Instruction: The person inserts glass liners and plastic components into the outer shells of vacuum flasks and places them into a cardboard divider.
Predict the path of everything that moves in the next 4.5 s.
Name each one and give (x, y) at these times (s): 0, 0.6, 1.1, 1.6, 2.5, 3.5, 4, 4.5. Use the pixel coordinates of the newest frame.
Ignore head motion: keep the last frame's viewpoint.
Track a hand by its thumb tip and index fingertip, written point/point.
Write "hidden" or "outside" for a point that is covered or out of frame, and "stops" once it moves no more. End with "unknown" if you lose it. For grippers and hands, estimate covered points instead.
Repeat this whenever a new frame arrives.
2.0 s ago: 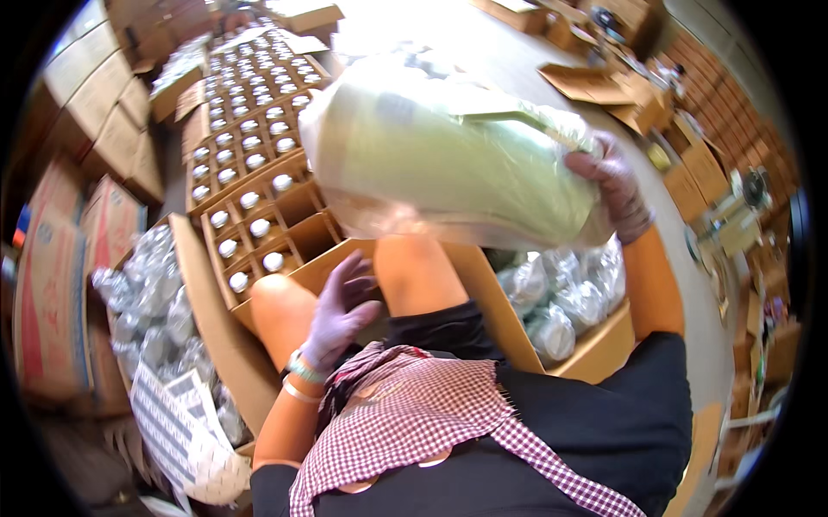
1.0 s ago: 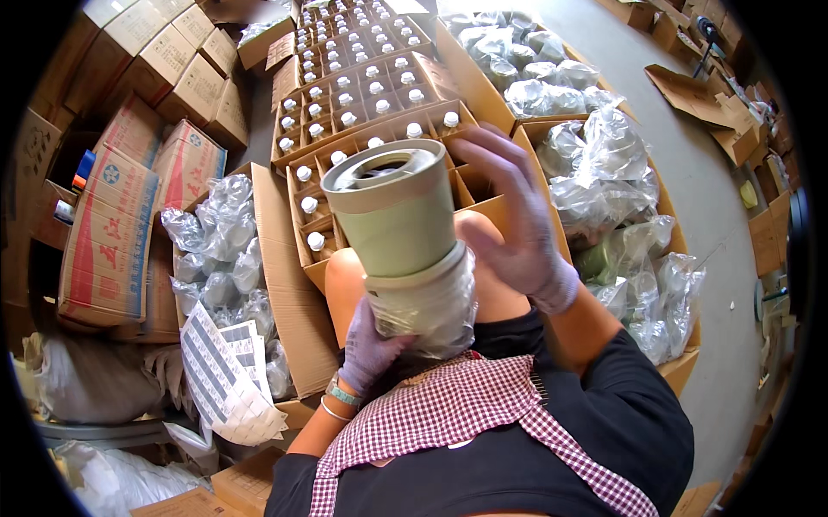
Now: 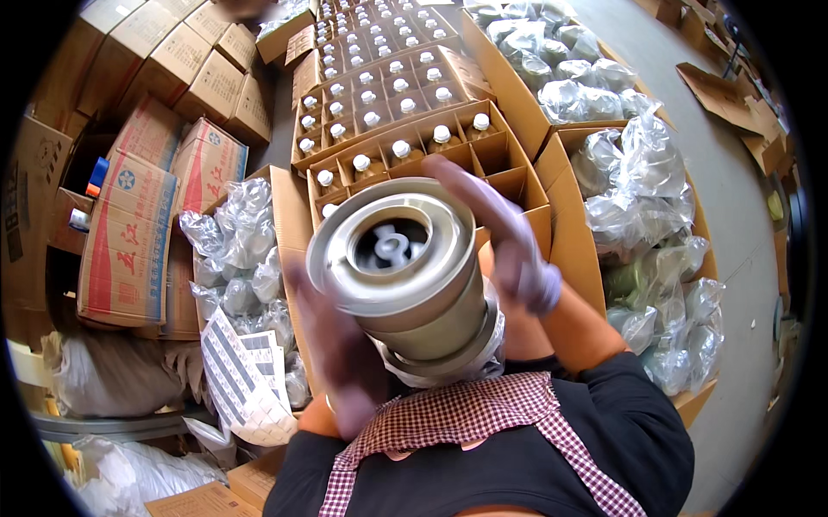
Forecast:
green vacuum flask shell: (424, 317) (415, 296) (415, 296) (415, 296) (415, 296) (416, 314) (410, 302) (415, 305)
gray threaded flask base cap: (392, 252) (309, 133) (320, 193) (336, 199) (318, 199) (301, 349) (267, 303) (258, 259)
silvered glass flask liner: hidden hidden hidden hidden hidden (398, 203) (381, 248) (397, 249)
left hand: (313, 301)/(289, 256) (307, 162)/(301, 142) (330, 217)/(321, 185) (327, 213)/(322, 178) (249, 241)/(263, 201) (221, 281)/(231, 223) (250, 290)/(273, 254) (210, 295)/(217, 256)
right hand: (510, 272)/(434, 192) (338, 133)/(342, 87) (320, 202)/(325, 163) (330, 191)/(321, 180) (385, 222)/(395, 209) (433, 254)/(425, 154) (379, 261)/(386, 221) (410, 276)/(369, 248)

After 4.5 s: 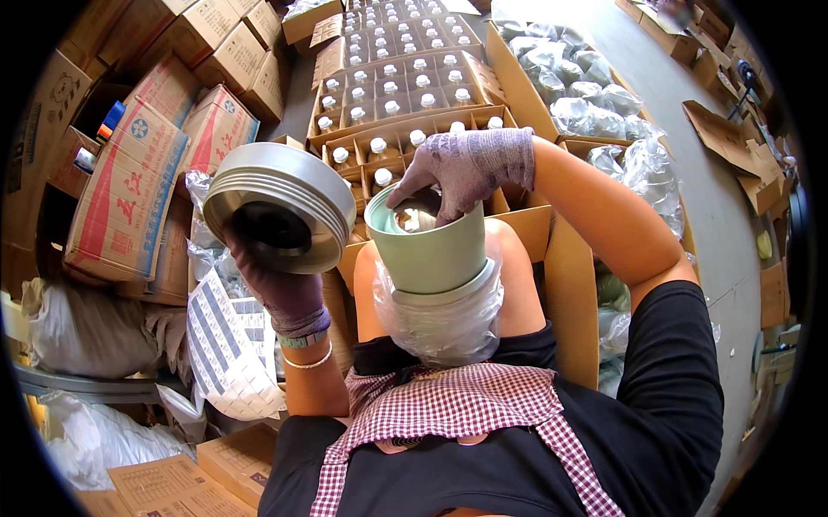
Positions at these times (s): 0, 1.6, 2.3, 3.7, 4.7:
green vacuum flask shell: (433, 265) (458, 261) (435, 262) (424, 264) (466, 312)
gray threaded flask base cap: (279, 209) (443, 177) (419, 190) (440, 163) (505, 196)
left hand: (225, 237)/(236, 203) (487, 203)/(464, 174) (345, 187)/(383, 187) (350, 134)/(383, 129) (393, 185)/(422, 165)
right hand: (433, 234)/(394, 208) (457, 131)/(442, 161) (461, 176)/(449, 187) (400, 247)/(385, 180) (570, 181)/(508, 163)

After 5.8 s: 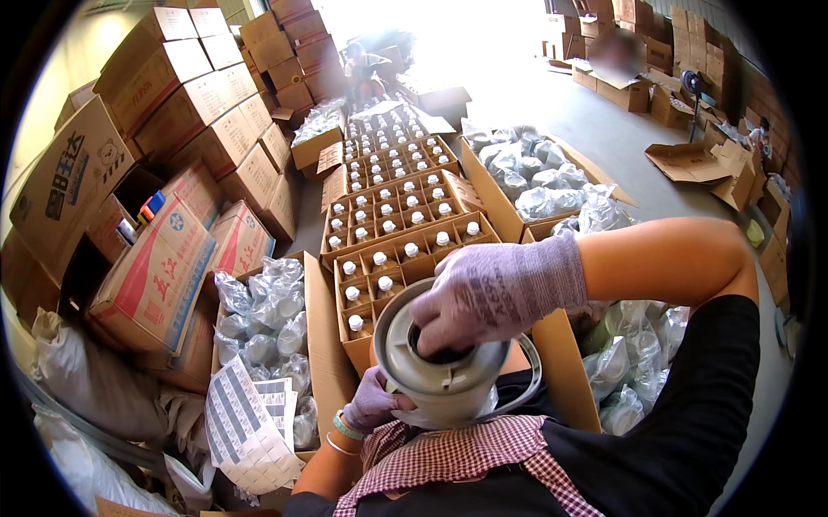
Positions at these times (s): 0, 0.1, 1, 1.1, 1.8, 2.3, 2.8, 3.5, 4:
green vacuum flask shell: (446, 394) (454, 404) (433, 353) (436, 359) (367, 392) (375, 390) (632, 303) (589, 329) (588, 331)
gray threaded flask base cap: (437, 343) (446, 374) (406, 286) (408, 293) (280, 384) (526, 376) (715, 305) hidden hidden
clear plastic bag: hidden hidden (447, 409) (456, 408) (362, 392) (383, 387) (628, 302) (591, 326) (589, 329)
left hand: (421, 398)/(422, 348) (423, 393)/(425, 345) (420, 419)/(385, 354) (414, 422)/(386, 361) (329, 388)/(310, 360) (282, 408)/(270, 400) (419, 303)/(420, 283) (382, 331)/(388, 318) (356, 320)/(362, 311)
right hand: (458, 349)/(439, 343) (460, 375)/(436, 360) (474, 356)/(471, 339) (479, 344)/(474, 332) (420, 335)/(417, 317) (438, 397)/(422, 389) (649, 343)/(653, 326) (552, 365)/(555, 364) (618, 322)/(620, 326)

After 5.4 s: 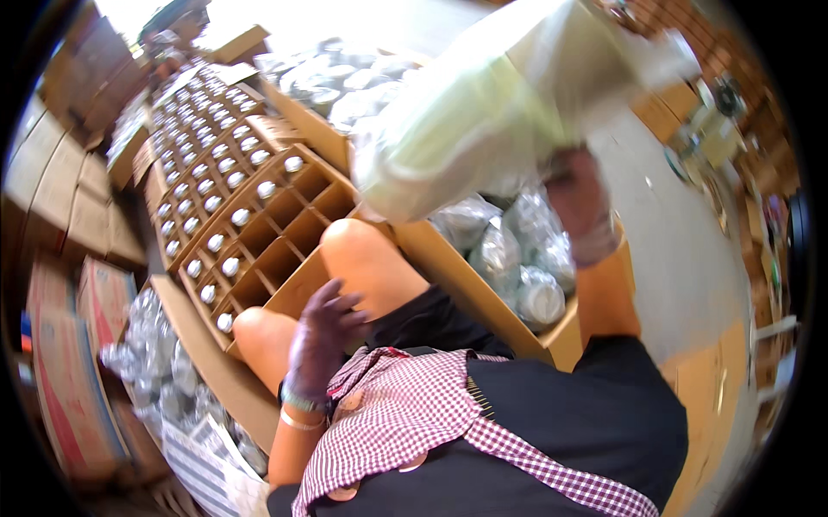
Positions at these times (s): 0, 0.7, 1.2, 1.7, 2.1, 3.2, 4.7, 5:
green vacuum flask shell: (492, 116) (291, 312) (289, 304) (270, 292) (262, 300) (263, 287) stops
gray threaded flask base cap: hidden (238, 260) (221, 257) (259, 262) (228, 263) (207, 246) (176, 344) (132, 329)
silvered glass flask liner: (271, 188) (271, 188) (271, 188) (271, 188) (271, 188) (271, 188) (264, 187) (153, 151)
clear plastic bag: (505, 110) (276, 299) (318, 352) (333, 345) stops
left hand: (297, 311)/(331, 279) (311, 346)/(256, 313) (264, 376)/(261, 350) (148, 380)/(168, 331) (155, 307)/(183, 229) (220, 241)/(191, 241) (159, 285)/(177, 271) (128, 290)/(124, 245)
right hand: (540, 179)/(535, 147) (312, 324)/(299, 271) (238, 256)/(214, 210) (250, 198)/(240, 184) (242, 211)/(206, 210) (196, 228)/(194, 241) (249, 179)/(251, 163) (193, 141)/(197, 103)

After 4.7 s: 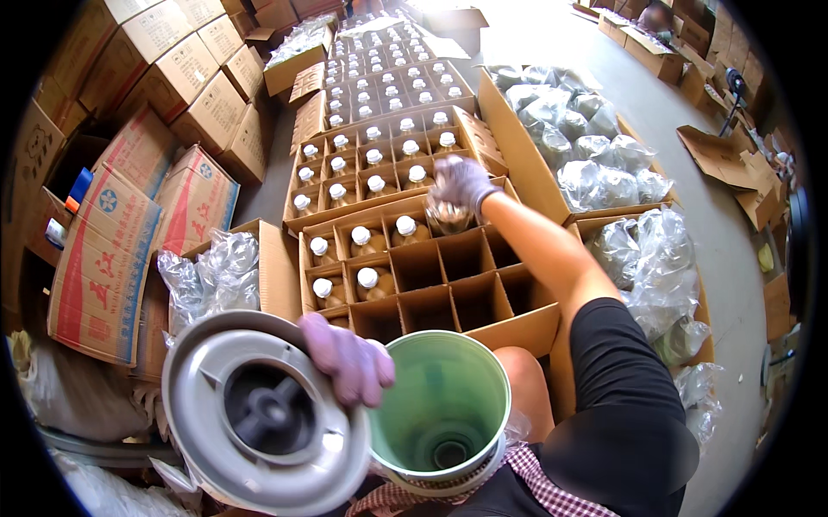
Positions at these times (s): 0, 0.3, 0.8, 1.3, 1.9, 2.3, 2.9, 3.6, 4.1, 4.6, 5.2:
green vacuum flask shell: (437, 407) (437, 407) (450, 435) (450, 452) (442, 451) (441, 447) (438, 440) (442, 454) (444, 456) (438, 450) (430, 495)
gray threaded flask base cap: (269, 411) (206, 350) (333, 436) (320, 452) (296, 441) (315, 433) (311, 401) (308, 391) (326, 389) (309, 391) (394, 332)
silvered glass flask liner: (449, 211) (368, 154) (462, 369) (425, 421) (439, 480) (413, 410) (408, 397) (412, 409) (418, 417) (415, 426) (414, 465)
left hand: (285, 374)/(324, 361) (221, 338)/(234, 242) (390, 397)/(407, 329) (339, 484)/(397, 441) (327, 454)/(376, 421) (332, 446)/(361, 399) (404, 423)/(382, 394) (378, 420)/(375, 392) (417, 433)/(389, 401) (368, 406)/(357, 386) (365, 467)/(323, 338)
right hand: (436, 191)/(446, 172) (463, 170)/(495, 98) (521, 390)/(504, 263) (428, 423)/(409, 371) (455, 438)/(396, 423) (432, 422)/(402, 364) (414, 409)/(422, 355) (416, 409)/(410, 360) (434, 402)/(384, 366) (446, 415)/(384, 372) (489, 407)/(438, 277)

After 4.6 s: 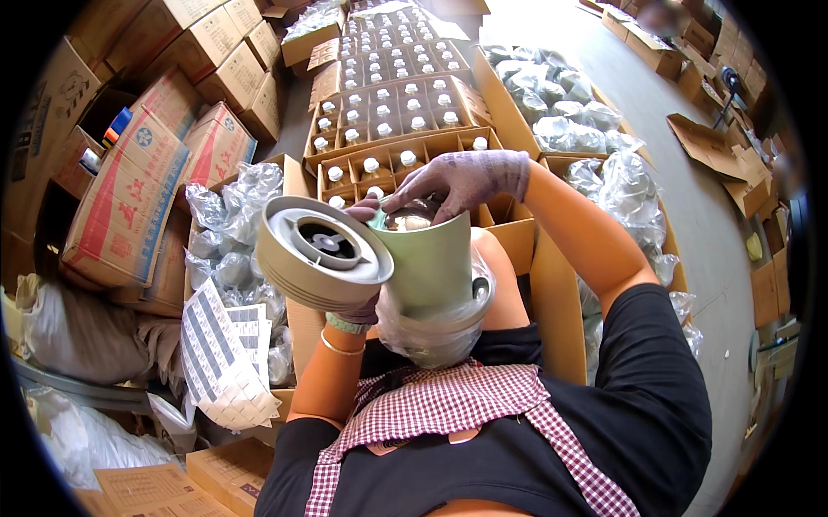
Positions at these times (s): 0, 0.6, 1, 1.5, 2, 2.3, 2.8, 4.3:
green vacuum flask shell: (430, 274) (424, 259) (427, 265) (431, 253) (447, 280) (424, 273) (440, 261) (419, 250)
gray threaded flask base cap: (325, 251) (400, 166) (408, 197) (420, 181) (411, 186) (410, 186) (419, 195) (403, 184)
left hand: (377, 227)/(370, 210) (380, 204)/(358, 148) (394, 256)/(378, 197) (409, 210)/(402, 186) (492, 220)/(469, 177) (341, 147)/(380, 170) (421, 210)/(409, 200) (354, 171)/(384, 184)
right hand: (434, 235)/(389, 207) (454, 159)/(425, 123) (458, 247)/(437, 184) (466, 193)/(443, 169) (429, 141)/(417, 172) (412, 220)/(409, 172) (445, 162)/(443, 187) (419, 163)/(422, 173)

